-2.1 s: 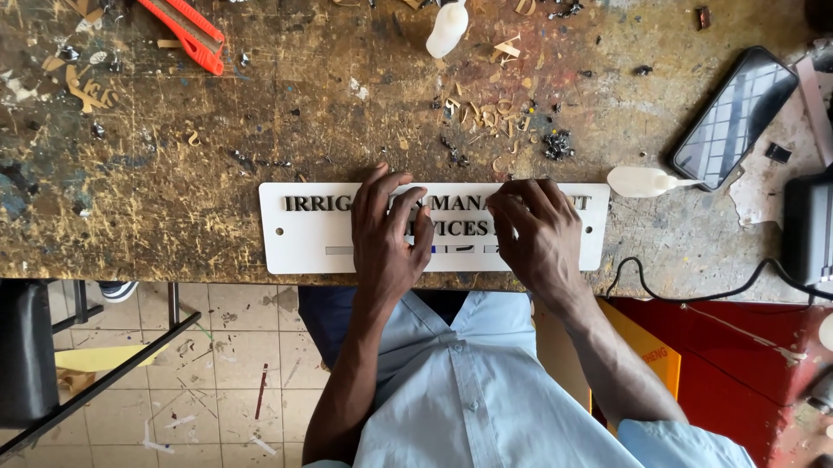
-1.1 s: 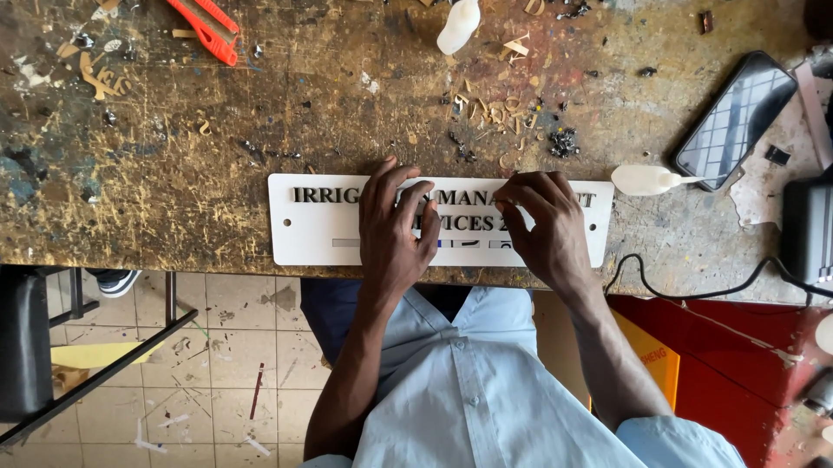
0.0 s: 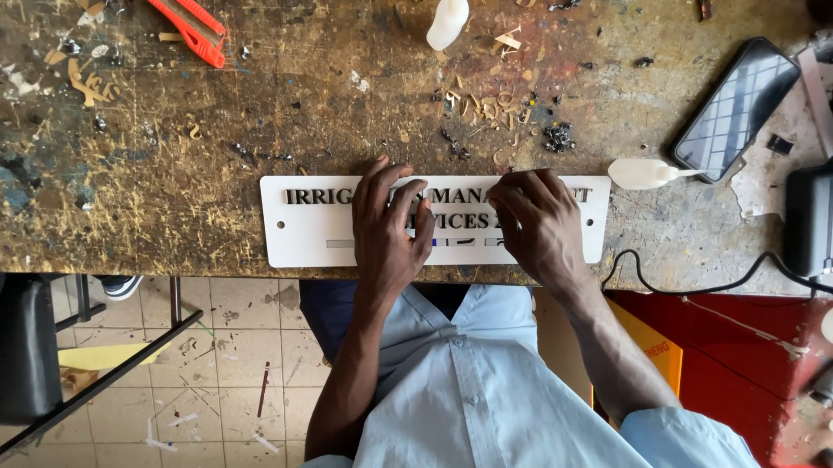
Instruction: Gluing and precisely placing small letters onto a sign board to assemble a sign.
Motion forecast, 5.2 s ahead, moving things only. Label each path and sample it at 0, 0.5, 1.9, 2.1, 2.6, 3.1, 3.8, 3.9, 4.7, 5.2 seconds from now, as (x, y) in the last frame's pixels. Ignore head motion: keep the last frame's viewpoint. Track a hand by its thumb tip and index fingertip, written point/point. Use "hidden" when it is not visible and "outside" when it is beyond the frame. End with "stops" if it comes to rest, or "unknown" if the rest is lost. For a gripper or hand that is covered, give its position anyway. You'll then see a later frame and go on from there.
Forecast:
tan G-shaped backing paper: hidden hidden (507, 196) (507, 196) (507, 196) (507, 196) (507, 195) (509, 194) (506, 192) (532, 160)
right hand: (496, 195)/(490, 196) (497, 197)/(492, 193) (525, 130)/(528, 129) (531, 122)/(528, 126) (525, 192)/(515, 193) (526, 186)/(513, 192) (532, 176)/(524, 189) (531, 174)/(524, 188) (523, 181)/(523, 190) (530, 195)/(522, 191)

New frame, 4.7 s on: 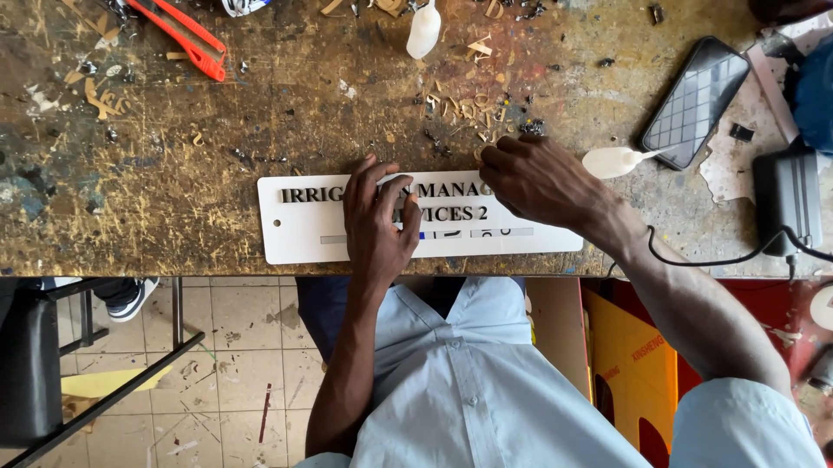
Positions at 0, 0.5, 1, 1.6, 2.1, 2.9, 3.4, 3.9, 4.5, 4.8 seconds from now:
tan G-shaped backing paper: (488, 186) (508, 153) (532, 114) (508, 95) (505, 103) hidden hidden hidden hidden hidden
left hand: (409, 197)/(411, 183) (409, 195)/(411, 183) (410, 195)/(410, 183) (410, 195)/(409, 184) (410, 196)/(408, 184) (429, 197)/(426, 185) (487, 201)/(484, 183) (469, 197)/(468, 183) (463, 197)/(460, 183) (463, 198)/(460, 183)
right hand: (503, 175)/(503, 184) (509, 186)/(502, 184) (537, 105)/(546, 115) (526, 96)/(506, 95) (528, 97)/(504, 105) (531, 94)/(511, 83) (533, 154)/(524, 147) (496, 188)/(491, 184) (492, 190)/(479, 188) (486, 191)/(485, 190)

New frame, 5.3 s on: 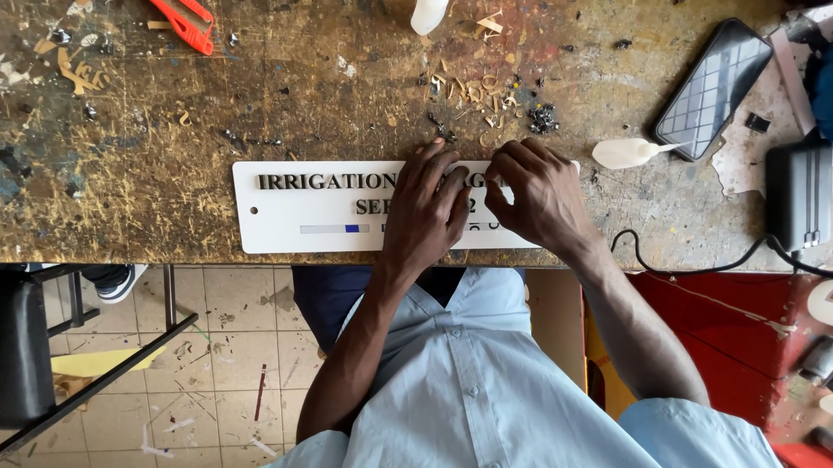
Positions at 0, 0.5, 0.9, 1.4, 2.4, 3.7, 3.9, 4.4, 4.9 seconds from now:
tan E-shaped backing paper: hidden hidden hidden hidden (492, 177) (537, 106) (533, 109) hidden hidden
right hand: (493, 181)/(494, 181) (500, 181)/(493, 183) (501, 178)/(494, 183) (495, 178)/(490, 182) (494, 182)/(490, 186) (539, 105)/(536, 98) (550, 102)/(528, 99) (533, 131)/(527, 121) (518, 171)/(503, 174)

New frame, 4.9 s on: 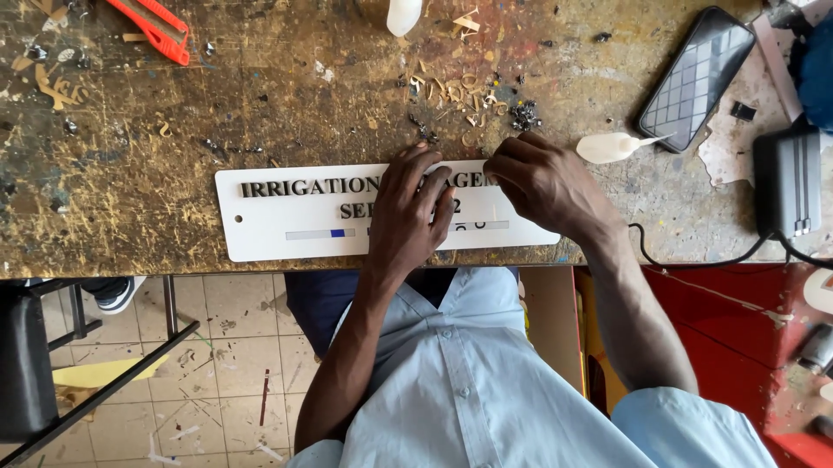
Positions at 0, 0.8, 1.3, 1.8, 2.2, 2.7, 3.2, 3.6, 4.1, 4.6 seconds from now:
tan M-shaped backing paper: (492, 178) (489, 176) (498, 177) (500, 178) (512, 178) (520, 147) (495, 115) (495, 111) (498, 104) (497, 98)
right hand: (500, 170)/(486, 174) (508, 168)/(485, 172) (507, 181)/(495, 177) (502, 177)/(497, 170) (515, 182)/(516, 176) (518, 146)/(526, 141) (503, 120)/(503, 119) (492, 113)/(506, 115) (499, 103)/(500, 103) (503, 98)/(498, 95)

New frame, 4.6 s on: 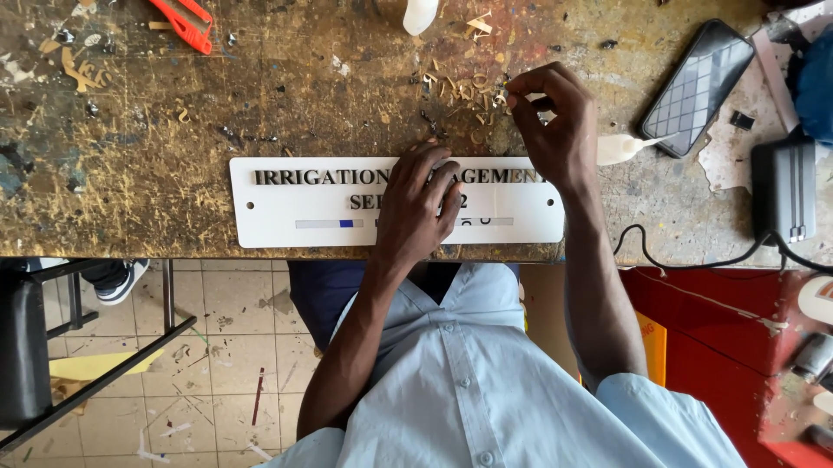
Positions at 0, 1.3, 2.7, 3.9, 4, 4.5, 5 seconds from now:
tan E-shaped backing paper: (517, 175) hidden hidden (525, 173) (529, 163) (497, 98) hidden
left hand: (458, 183)/(456, 167) (505, 189)/(501, 174) stops
right hand: (513, 96)/(508, 93) (521, 168)/(512, 174) (521, 168)/(508, 174) (528, 166)/(519, 168) (530, 159)/(523, 159) (518, 105)/(496, 99) (541, 168)/(528, 168)

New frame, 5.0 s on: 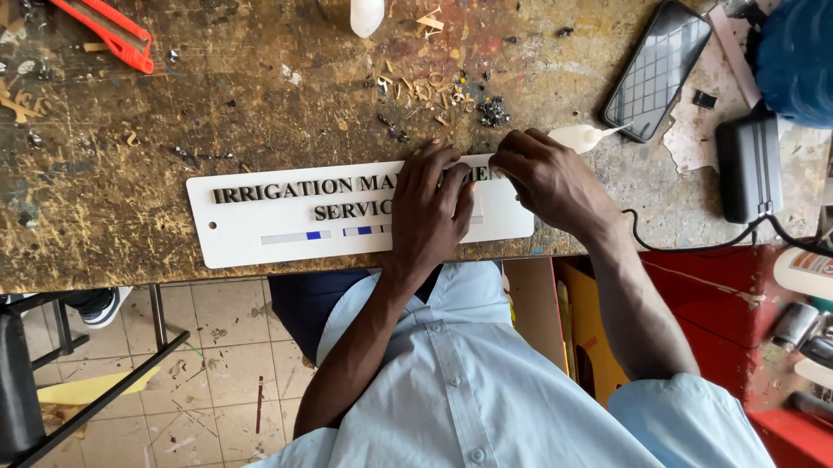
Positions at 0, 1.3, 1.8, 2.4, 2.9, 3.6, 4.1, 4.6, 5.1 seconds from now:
tan N-shaped backing paper: hidden hidden hidden hidden hidden (499, 170) (510, 140) (479, 80) (486, 86)
right hand: (505, 165)/(492, 166) (501, 170)/(491, 168) (497, 170)/(490, 171) (503, 166)/(488, 171) (502, 167)/(491, 171) (499, 168)/(497, 169) (512, 139)/(508, 135) (488, 82)/(474, 77) (499, 90)/(480, 72)

